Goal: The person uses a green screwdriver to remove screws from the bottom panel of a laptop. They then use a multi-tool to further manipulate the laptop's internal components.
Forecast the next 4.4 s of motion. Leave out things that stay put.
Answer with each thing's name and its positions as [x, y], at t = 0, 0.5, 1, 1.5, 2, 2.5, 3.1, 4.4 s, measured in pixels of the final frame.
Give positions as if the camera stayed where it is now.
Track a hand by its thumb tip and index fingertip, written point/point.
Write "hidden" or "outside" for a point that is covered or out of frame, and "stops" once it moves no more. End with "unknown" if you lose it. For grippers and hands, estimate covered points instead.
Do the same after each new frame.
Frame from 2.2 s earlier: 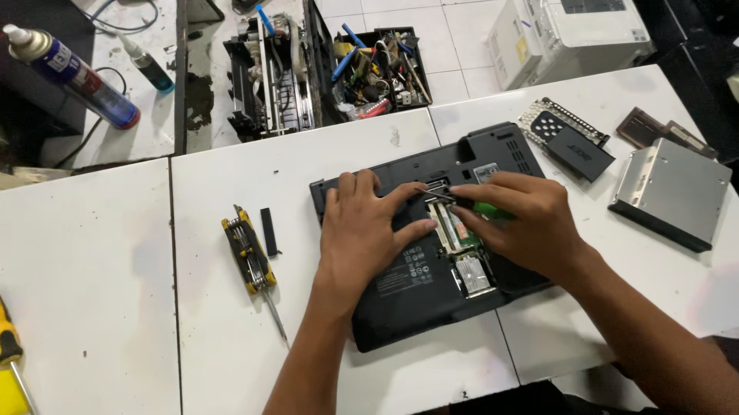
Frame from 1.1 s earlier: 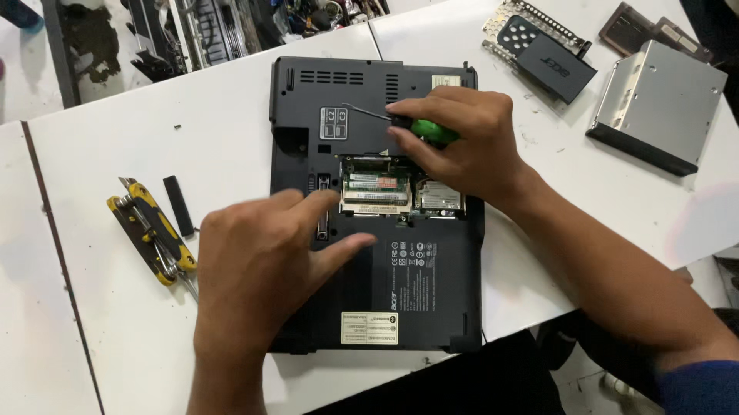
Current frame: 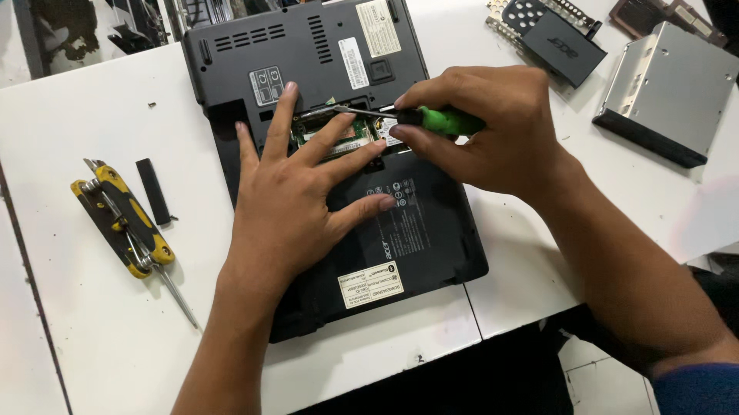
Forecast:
green-handled screwdriver: [432, 119] [413, 134] [388, 162] [405, 135] [406, 123] [396, 141] [391, 192] [470, 296]
left hand: [393, 205]/[382, 144] [386, 193]/[372, 137] [366, 183]/[361, 162] [303, 139]/[304, 105] [308, 151]/[294, 131] [342, 176]/[317, 146] [388, 226]/[365, 140] [418, 237]/[427, 189]
right hand: [390, 128]/[405, 108] [385, 145]/[385, 123] [389, 174]/[397, 145] [392, 143]/[403, 115] [396, 141]/[395, 114] [380, 160]/[380, 137] [378, 216]/[366, 188] [482, 315]/[471, 292]

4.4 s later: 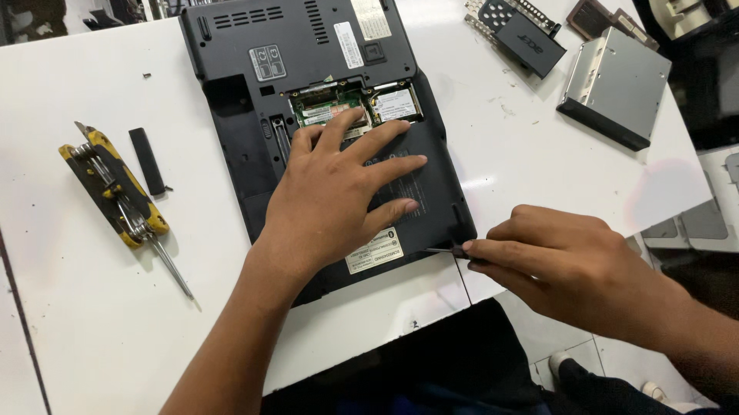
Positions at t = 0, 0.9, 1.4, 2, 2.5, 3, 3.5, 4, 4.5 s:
green-handled screwdriver: [464, 251] [482, 254] [490, 256] [484, 276] [487, 277] [498, 290] [466, 260] hidden hidden
left hand: [413, 205]/[420, 161] [400, 189]/[419, 159] [414, 269]/[431, 164] [412, 241]/[427, 171] [415, 254]/[423, 174] [370, 141]/[355, 138] [379, 148]/[370, 126] stops
right hand: [476, 269]/[466, 247] [481, 272]/[468, 287] [469, 268]/[471, 257] [464, 272]/[468, 261] [475, 276]/[477, 259] [476, 285]/[480, 274] [431, 258]/[472, 249] [439, 246]/[424, 216] [445, 230]/[453, 231]

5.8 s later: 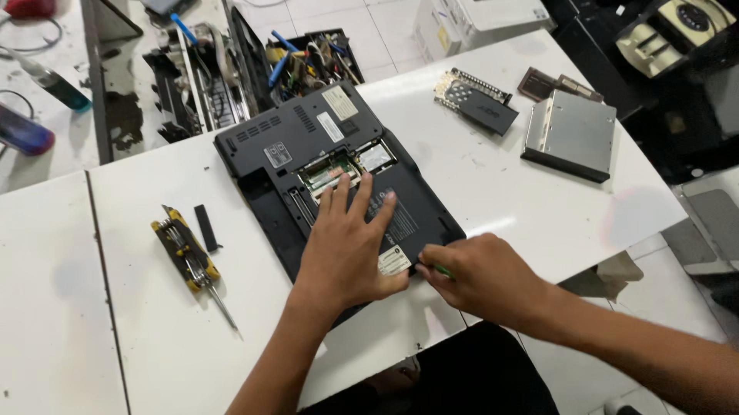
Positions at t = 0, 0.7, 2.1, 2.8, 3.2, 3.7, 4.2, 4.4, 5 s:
green-handled screwdriver: [439, 269] hidden [465, 263] [466, 249] [472, 247] [468, 268] [430, 275] [423, 278] [418, 289]
left hand: [408, 277]/[393, 195] [404, 288]/[393, 203] [407, 269]/[391, 202] [400, 266]/[394, 199] [415, 266]/[399, 194] [408, 276]/[401, 204] [339, 189]/[345, 182] [292, 171]/[317, 171] [325, 185]/[330, 192]
right hand: [425, 270]/[436, 268] [434, 260]/[429, 271] [446, 264]/[459, 260] [444, 252]/[462, 254] [450, 252]/[445, 245] [454, 282]/[456, 259] [424, 278]/[426, 266] [411, 280]/[410, 268] [426, 298]/[403, 281]

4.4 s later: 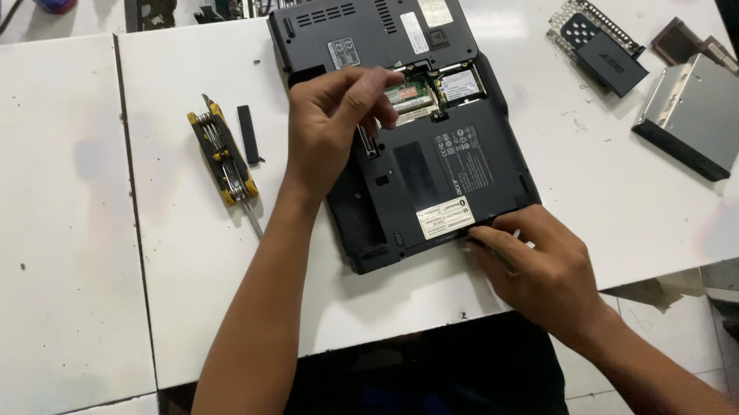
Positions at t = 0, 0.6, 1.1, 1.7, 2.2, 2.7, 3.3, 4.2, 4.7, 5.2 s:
black Acer laptop: [406, 113] [406, 113] [406, 113] [406, 113] [406, 113] [401, 122] [399, 130] [414, 132] stops
green-handled screwdriver: [487, 246] [478, 256] [493, 245] [486, 251] [491, 275] [495, 289] [493, 281] [522, 214] [516, 221] [545, 200]
left hand: [378, 76]/[402, 86] [410, 107]/[410, 118] [425, 123]/[420, 130] [422, 120]/[417, 128] [446, 176]/[446, 137] [450, 144]/[439, 123] [447, 149]/[440, 131] [500, 208]/[493, 183] [497, 214]/[492, 205] [489, 205]/[483, 196]
right hand: [471, 244]/[476, 231] [483, 268]/[463, 244] [476, 257]/[469, 228] [488, 262]/[473, 236] [481, 274]/[468, 249] [478, 310]/[474, 276] [490, 293]/[484, 279] [509, 235]/[515, 207] [524, 208]/[507, 223] [511, 198]/[547, 180]

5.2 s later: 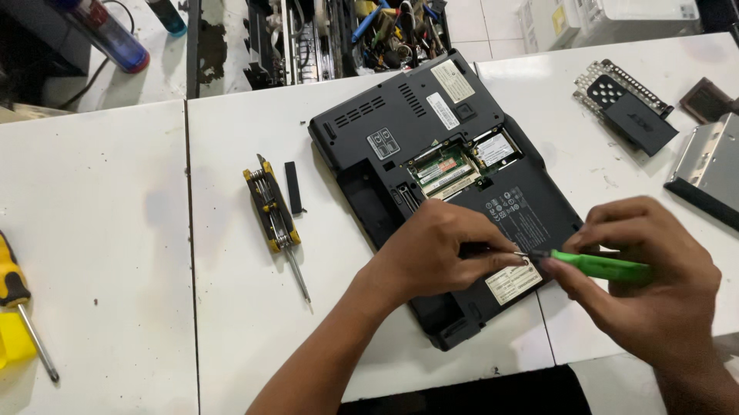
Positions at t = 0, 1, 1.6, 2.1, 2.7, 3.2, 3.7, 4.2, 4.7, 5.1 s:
green-handled screwdriver: [575, 263] [511, 253] [494, 304] [483, 312] [466, 323] [478, 316] [485, 340] [493, 368] [487, 385] [500, 360]
left hand: [521, 266]/[515, 256] [478, 296]/[490, 263] [461, 293]/[484, 250] [463, 290]/[484, 254] [452, 337]/[475, 320] [478, 351]/[476, 331] [453, 353]/[452, 377] [466, 352]/[457, 316] [487, 376]/[475, 343] [474, 353]/[455, 372]
right hand: [542, 258]/[577, 244] [510, 274]/[509, 215] [493, 325]/[491, 275] [494, 347]/[471, 330] [482, 376]/[445, 345] [499, 355]/[478, 326] [497, 392]/[449, 373] [491, 382]/[479, 356] [482, 395]/[464, 379] [472, 372]/[479, 366]

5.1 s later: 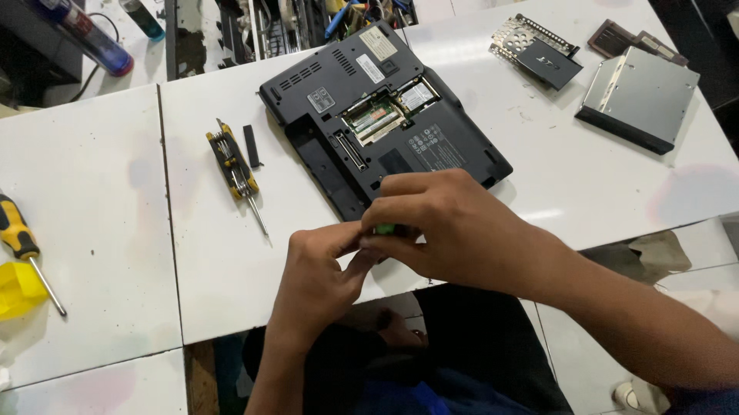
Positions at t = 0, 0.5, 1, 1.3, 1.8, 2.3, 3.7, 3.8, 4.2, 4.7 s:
green-handled screwdriver: [385, 229] hidden hidden hidden hidden hidden [447, 226] [445, 226] [443, 214] [423, 214]
left hand: [384, 244]/[370, 260] [379, 249]/[379, 255] [396, 274]/[376, 230] [367, 255]/[361, 259] [370, 265]/[363, 266] [370, 262]/[371, 256] [376, 186]/[368, 168] [394, 138]/[388, 112] [398, 126]/[404, 108] [420, 155]/[423, 131]
right hand: [364, 241]/[368, 235] [369, 250]/[398, 248] [409, 249]/[391, 246] [386, 291]/[388, 287] [373, 242]/[367, 258] [380, 300]/[398, 294] [442, 240]/[429, 220] [437, 240]/[432, 222] [440, 225]/[428, 213] [431, 224]/[425, 216]

